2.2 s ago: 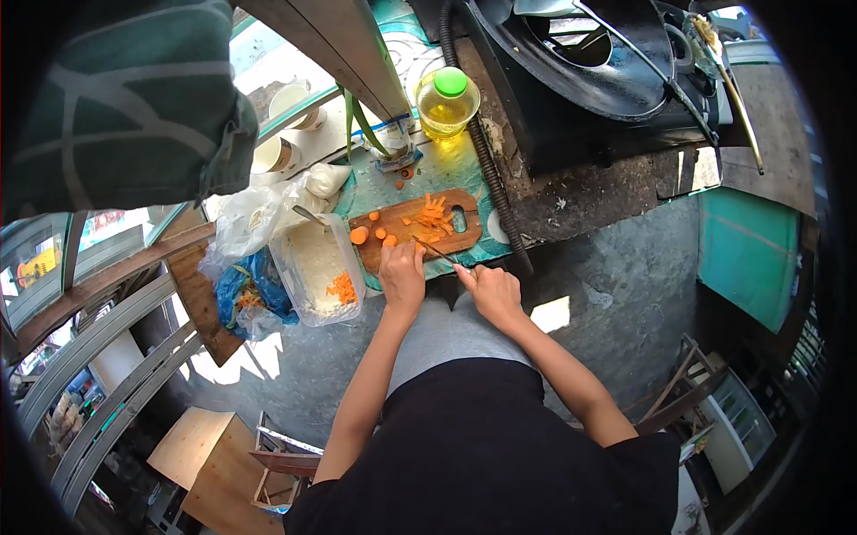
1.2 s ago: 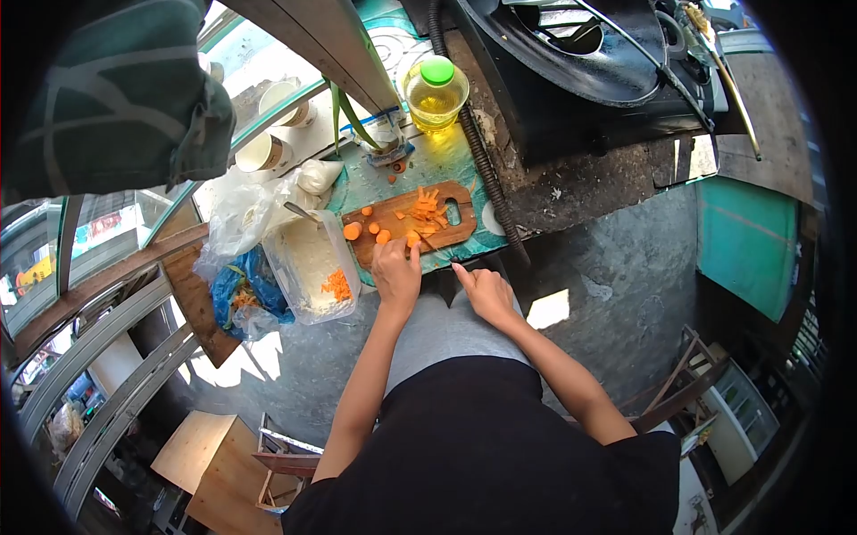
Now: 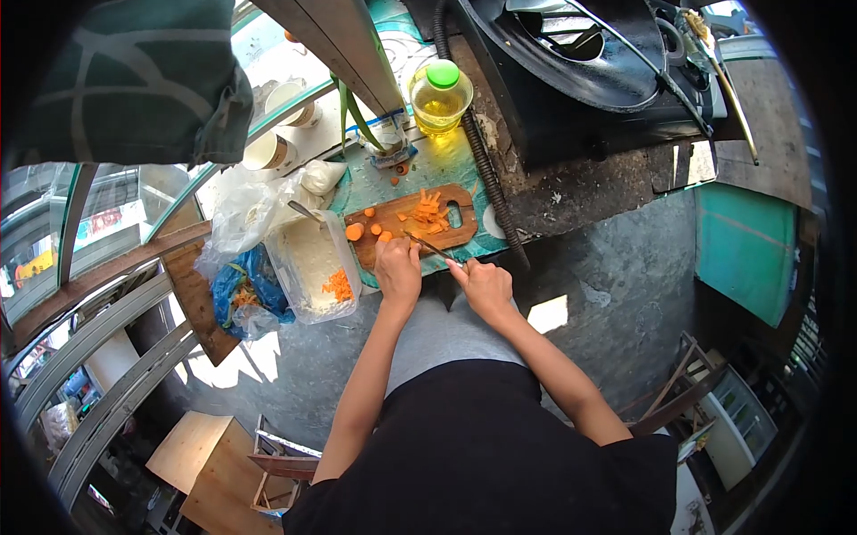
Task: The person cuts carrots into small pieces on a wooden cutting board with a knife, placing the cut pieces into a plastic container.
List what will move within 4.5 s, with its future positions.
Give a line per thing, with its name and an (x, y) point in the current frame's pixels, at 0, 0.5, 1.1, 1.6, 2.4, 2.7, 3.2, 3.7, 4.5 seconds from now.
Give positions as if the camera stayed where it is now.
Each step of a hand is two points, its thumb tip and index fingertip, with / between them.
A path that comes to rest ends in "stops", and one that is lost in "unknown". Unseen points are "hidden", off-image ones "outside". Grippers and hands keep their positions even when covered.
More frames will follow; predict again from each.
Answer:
small kitchen knife: (435, 249) (436, 249) (438, 251) (439, 252) (439, 246) (441, 246) (428, 232) (441, 239) (452, 245)
carrot chunk: (412, 241) (414, 242) (414, 243) (415, 242) (415, 240) (400, 257) (374, 252) stops
thick carrot chunk: (355, 231) (355, 231) (355, 231) (355, 231) (355, 231) (355, 231) (355, 231) (377, 232) (414, 234)
left hand: (416, 246)/(408, 240) (417, 247)/(408, 240) (417, 248)/(410, 242) (418, 245)/(409, 238) (417, 246)/(410, 236) (402, 262)/(394, 252) (380, 252)/(366, 237) (352, 229)/(354, 224) (419, 243)/(411, 228)
right hand: (449, 263)/(472, 275) (450, 259)/(466, 294) (456, 266)/(477, 279) (451, 264)/(470, 280) (458, 259)/(478, 287) (462, 256)/(485, 286) (445, 246)/(462, 278) (458, 249)/(479, 278) (465, 256)/(483, 282)

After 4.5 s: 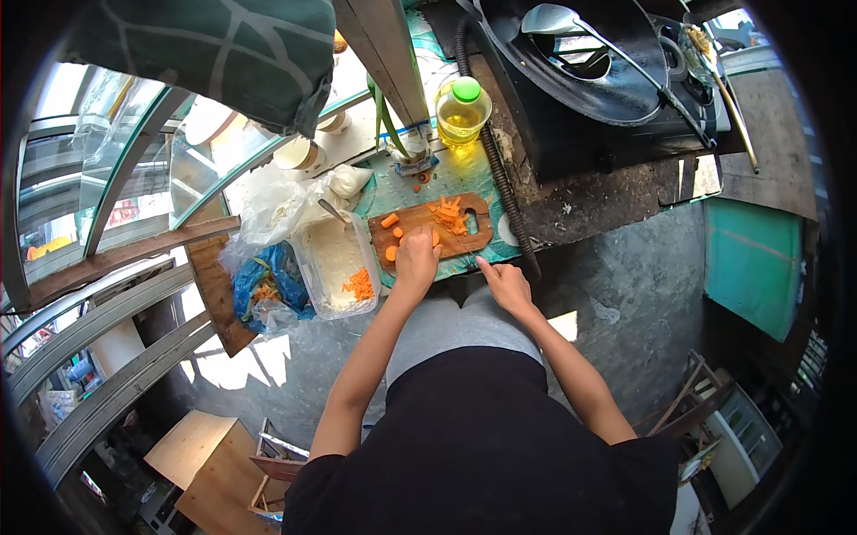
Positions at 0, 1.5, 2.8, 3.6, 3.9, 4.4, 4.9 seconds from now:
right hand: (480, 260)/(497, 287) (477, 269)/(493, 291) (478, 263)/(492, 288) (470, 264)/(489, 280) (465, 260)/(485, 277) (473, 264)/(482, 297) (470, 267)/(488, 287)

